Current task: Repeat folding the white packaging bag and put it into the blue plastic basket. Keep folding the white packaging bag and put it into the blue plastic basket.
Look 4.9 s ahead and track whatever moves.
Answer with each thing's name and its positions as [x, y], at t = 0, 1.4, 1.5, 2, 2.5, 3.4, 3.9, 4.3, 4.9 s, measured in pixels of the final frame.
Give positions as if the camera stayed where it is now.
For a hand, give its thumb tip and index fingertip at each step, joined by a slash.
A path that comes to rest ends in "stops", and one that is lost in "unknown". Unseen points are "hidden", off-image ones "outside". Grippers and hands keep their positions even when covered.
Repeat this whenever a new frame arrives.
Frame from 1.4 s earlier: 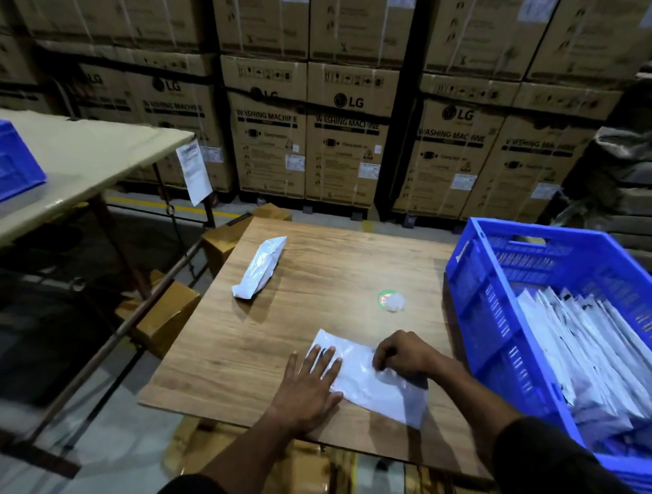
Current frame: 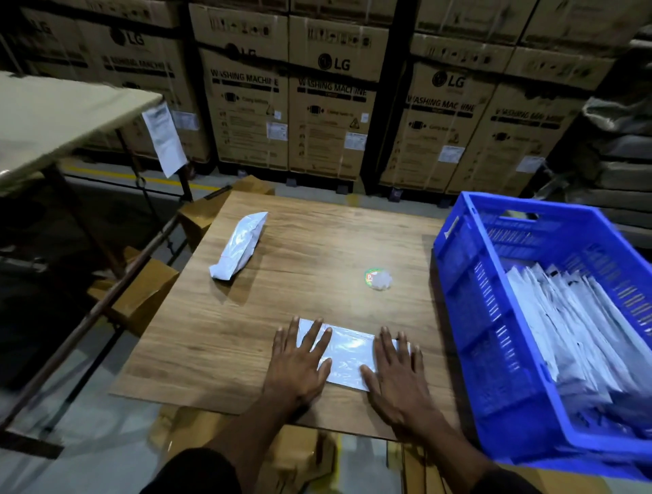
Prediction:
white packaging bag: [351, 358] [343, 338] [337, 339] [372, 371] [375, 361] [368, 357] [367, 351] [363, 323] [508, 271]
left hand: [328, 365]/[325, 337] [293, 355]/[310, 333] [300, 341]/[306, 311] [326, 381]/[319, 351] [336, 370]/[334, 350] [338, 368]/[337, 342] [315, 360]/[332, 350] [332, 333]/[326, 290] [446, 296]/[440, 274]
right hand: [365, 367]/[376, 334] [349, 376]/[354, 381] [352, 365]/[349, 363] [398, 348]/[386, 345] [349, 367]/[347, 348] [369, 386]/[372, 376] [356, 398]/[342, 382] [366, 353]/[369, 349] [518, 271]/[512, 231]

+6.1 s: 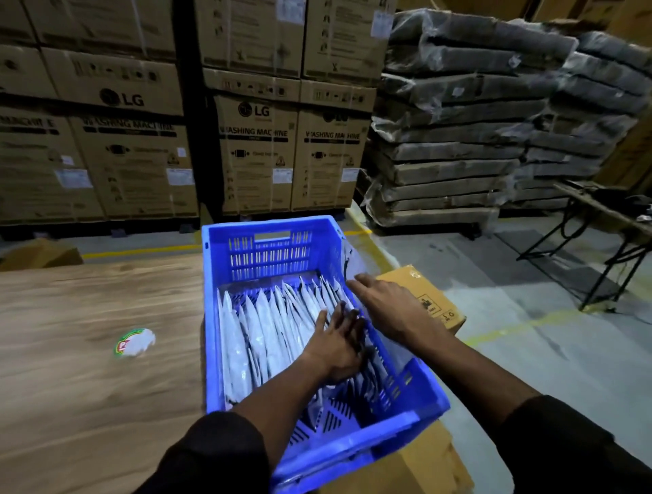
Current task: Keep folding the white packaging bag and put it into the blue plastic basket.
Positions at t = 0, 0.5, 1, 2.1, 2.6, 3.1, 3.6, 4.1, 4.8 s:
white packaging bag: [369, 300] [358, 297] [352, 315] hidden hidden hidden hidden hidden hidden
white packaging bag: outside outside outside outside outside outside [12, 440] [2, 457] [19, 455]
left hand: [370, 343]/[360, 312] [363, 345]/[362, 312] [356, 353]/[345, 314] [6, 393]/outside outside outside outside outside [1, 480]/[2, 443]
right hand: [373, 304]/[352, 281] [363, 318]/[349, 293] [351, 322]/[345, 313] [33, 362]/[49, 338] outside/[7, 429] outside/[18, 404] [29, 481]/[45, 424] [16, 473]/[47, 447] outside/[30, 430]

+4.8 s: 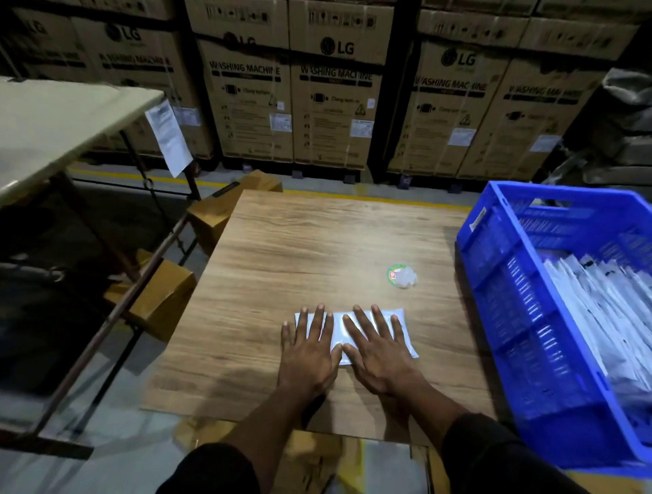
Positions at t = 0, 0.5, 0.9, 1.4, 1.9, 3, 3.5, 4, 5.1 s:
white packaging bag: [348, 335] [349, 338] [351, 339] [358, 343] stops
left hand: [339, 348]/[327, 322] [338, 350]/[326, 325] [340, 352]/[330, 329] [340, 355]/[330, 335] [342, 356]/[337, 343] [343, 356]/[330, 339] [344, 355]/[337, 333] [344, 355]/[337, 328] [339, 355]/[325, 332]
right hand: [347, 345]/[349, 320] [348, 346]/[348, 319] [350, 348]/[349, 318] [374, 359]/[379, 327] [357, 349]/[354, 337] [350, 355]/[353, 337] [356, 356]/[356, 332] [358, 350]/[360, 331] [365, 360]/[365, 335]

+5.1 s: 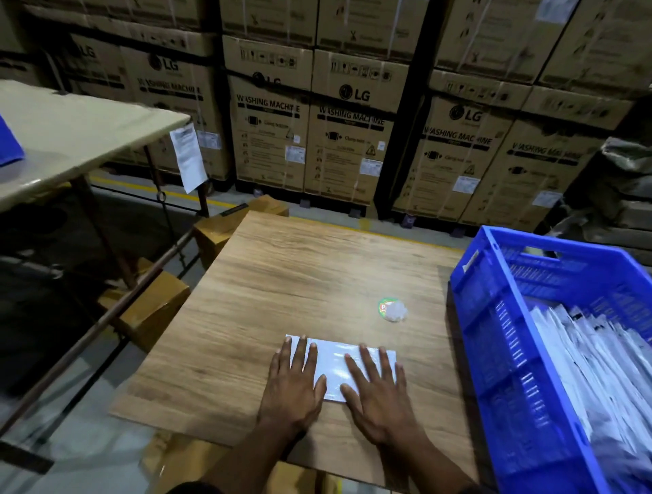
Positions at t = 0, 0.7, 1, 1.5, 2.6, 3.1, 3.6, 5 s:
white packaging bag: [336, 370] [336, 369] [335, 368] [326, 359] [349, 375] [343, 377] stops
left hand: [320, 382]/[309, 357] [328, 390]/[311, 350] [326, 400]/[310, 376] [292, 382]/[302, 363] [325, 384]/[316, 370] [328, 378]/[326, 353] [328, 381]/[323, 351] [324, 388]/[321, 358]
right hand: [346, 390]/[349, 364] [358, 404]/[358, 394] [350, 411]/[354, 401] [342, 400]/[330, 381] [344, 416]/[340, 392] [340, 392]/[343, 362] [362, 390]/[374, 354] [352, 415]/[356, 384]

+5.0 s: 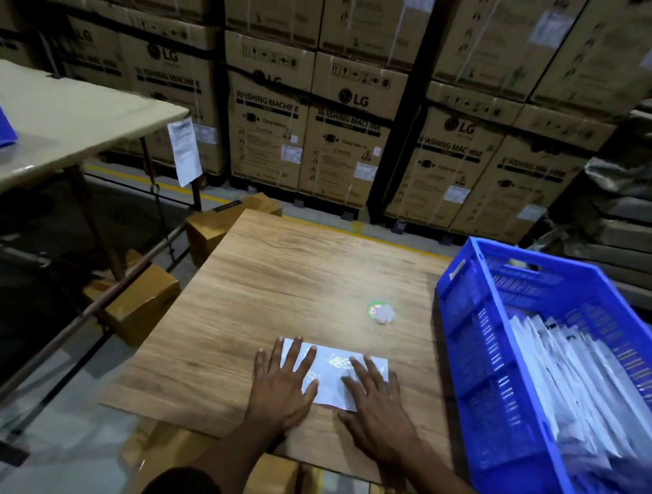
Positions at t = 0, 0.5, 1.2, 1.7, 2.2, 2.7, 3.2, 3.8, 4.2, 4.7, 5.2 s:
white packaging bag: [332, 376] [328, 365] [331, 362] [335, 383] [329, 389] [329, 388] [331, 390] [325, 378] [323, 373] [344, 394] [330, 391]
left hand: [313, 387]/[311, 357] [317, 400]/[310, 360] [284, 368]/[287, 322] [304, 393]/[297, 385] [307, 395]/[307, 376] [310, 398]/[310, 370] [310, 399]/[311, 369] [317, 415]/[305, 368] [291, 386]/[303, 368] [312, 393]/[317, 355] [316, 388]/[314, 377]
right hand: [339, 413]/[344, 384] [348, 397]/[348, 396] [360, 375]/[338, 370] [325, 406]/[321, 392] [321, 399]/[325, 375] [333, 405]/[344, 375] [339, 422]/[350, 382] [344, 406]/[345, 397] [329, 416]/[332, 420] [366, 379]/[350, 375] [332, 394]/[331, 367]

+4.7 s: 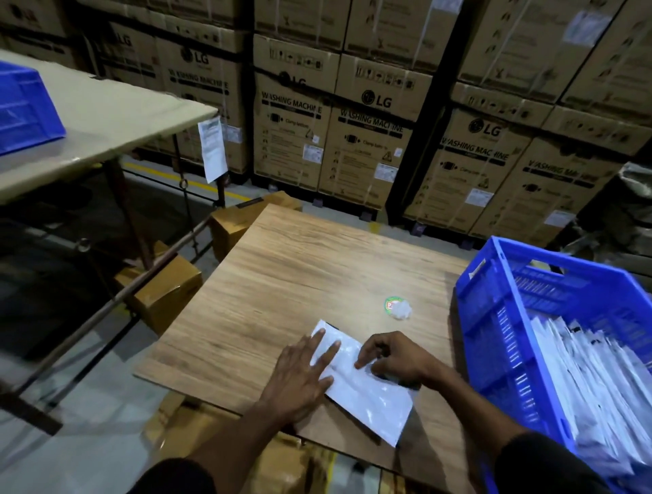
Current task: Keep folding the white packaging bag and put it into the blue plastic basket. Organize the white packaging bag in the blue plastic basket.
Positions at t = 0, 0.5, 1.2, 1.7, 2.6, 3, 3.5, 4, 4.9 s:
white packaging bag: [360, 381] [345, 379] [346, 380] [345, 381] [344, 379] [350, 376] [364, 368] [403, 352] [644, 343]
left hand: [328, 379]/[334, 342] [332, 375]/[330, 366] [335, 379]/[338, 353] [337, 386]/[335, 357] [335, 387]/[332, 355] [338, 380]/[334, 351] [319, 362]/[337, 351] [345, 365]/[333, 322] [584, 361]/[561, 320]
right hand: [382, 368]/[366, 363] [347, 381]/[347, 357] [344, 382]/[349, 357] [354, 387]/[359, 357] [351, 387]/[361, 358] [355, 406]/[355, 409] [351, 411]/[339, 401] [402, 365]/[394, 359] [638, 340]/[618, 325]

